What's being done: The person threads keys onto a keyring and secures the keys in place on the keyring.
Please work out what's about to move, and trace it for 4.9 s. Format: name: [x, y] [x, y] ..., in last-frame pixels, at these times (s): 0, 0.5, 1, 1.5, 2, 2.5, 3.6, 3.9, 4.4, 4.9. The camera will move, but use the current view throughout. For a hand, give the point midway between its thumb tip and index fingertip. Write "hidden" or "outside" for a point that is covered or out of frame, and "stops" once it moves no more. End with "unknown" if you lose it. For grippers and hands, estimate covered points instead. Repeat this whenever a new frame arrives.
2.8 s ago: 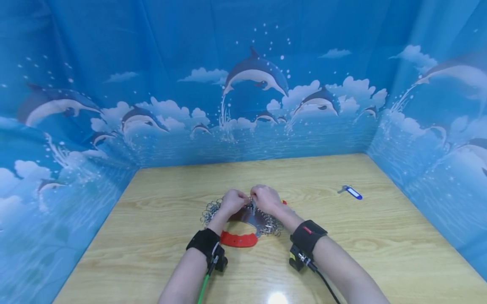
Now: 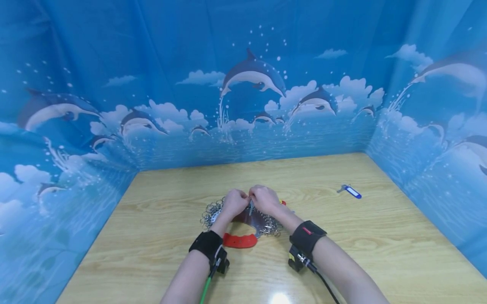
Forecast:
key with red tag: [251, 208] [252, 209] [253, 208] [252, 208] [255, 208] hidden hidden hidden [258, 197] [258, 197]
left hand: [246, 203] [247, 202] [248, 203] [246, 203] [248, 206] [245, 199] [233, 194] [228, 194] [229, 201] [228, 198]
right hand: [251, 197] [251, 197] [251, 197] [251, 197] [251, 197] [249, 195] [254, 193] [253, 194] [263, 194] [276, 190]

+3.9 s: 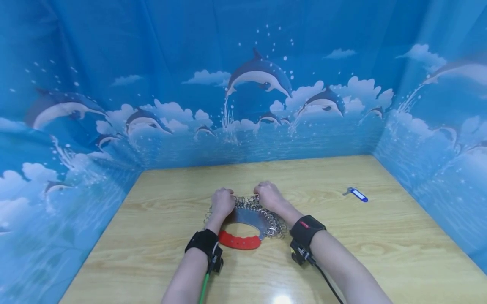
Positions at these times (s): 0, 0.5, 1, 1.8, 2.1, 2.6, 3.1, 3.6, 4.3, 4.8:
key with blue tag: [357, 194] [357, 194] [357, 194] [357, 194] [348, 194] [349, 197] [342, 180] [299, 185] [253, 198] [241, 203]
left hand: [232, 195] [233, 201] [232, 199] [232, 203] [234, 204] [234, 205] [235, 202] [238, 205] [235, 204] [234, 203]
right hand: [257, 195] [267, 195] [280, 192] [351, 191] [355, 193] [356, 193] [347, 173] [302, 175] [252, 188] [240, 196]

